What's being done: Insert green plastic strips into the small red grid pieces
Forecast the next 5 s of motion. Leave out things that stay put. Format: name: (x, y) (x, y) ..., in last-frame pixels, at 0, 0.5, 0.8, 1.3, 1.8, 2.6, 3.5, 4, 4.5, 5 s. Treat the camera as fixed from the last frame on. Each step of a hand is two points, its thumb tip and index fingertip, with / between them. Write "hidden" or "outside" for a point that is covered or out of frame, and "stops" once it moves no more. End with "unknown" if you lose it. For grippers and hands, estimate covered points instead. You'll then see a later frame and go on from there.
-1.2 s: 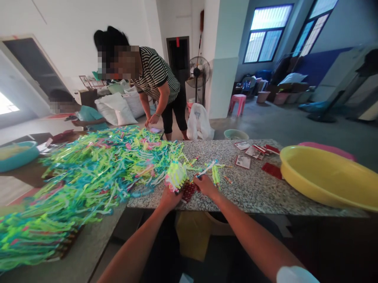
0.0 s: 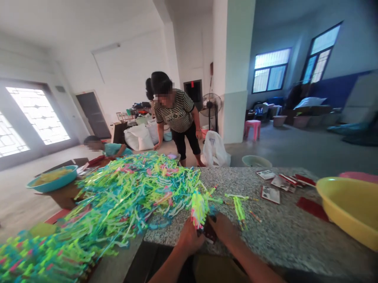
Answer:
blue plastic strip: (213, 211) (223, 205) (223, 206) (216, 202) (222, 204) (207, 203) hidden hidden hidden hidden
white pack of plastic bags: hidden hidden hidden hidden hidden hidden (229, 190) (228, 188) (226, 186) (261, 202)
left hand: (201, 233)/(203, 218) (202, 232)/(204, 221) (202, 233)/(204, 223) (203, 232)/(204, 222) (204, 232)/(205, 221) (204, 232)/(204, 224) (203, 231)/(202, 226) stops
right hand: (209, 215)/(210, 213) (213, 213)/(211, 214) (213, 215)/(214, 218) (211, 215)/(214, 218) (212, 216)/(213, 222) (211, 217)/(213, 219) (240, 217)/(241, 219) (220, 195)/(233, 189) (223, 190)/(227, 191) (271, 210)/(269, 210)

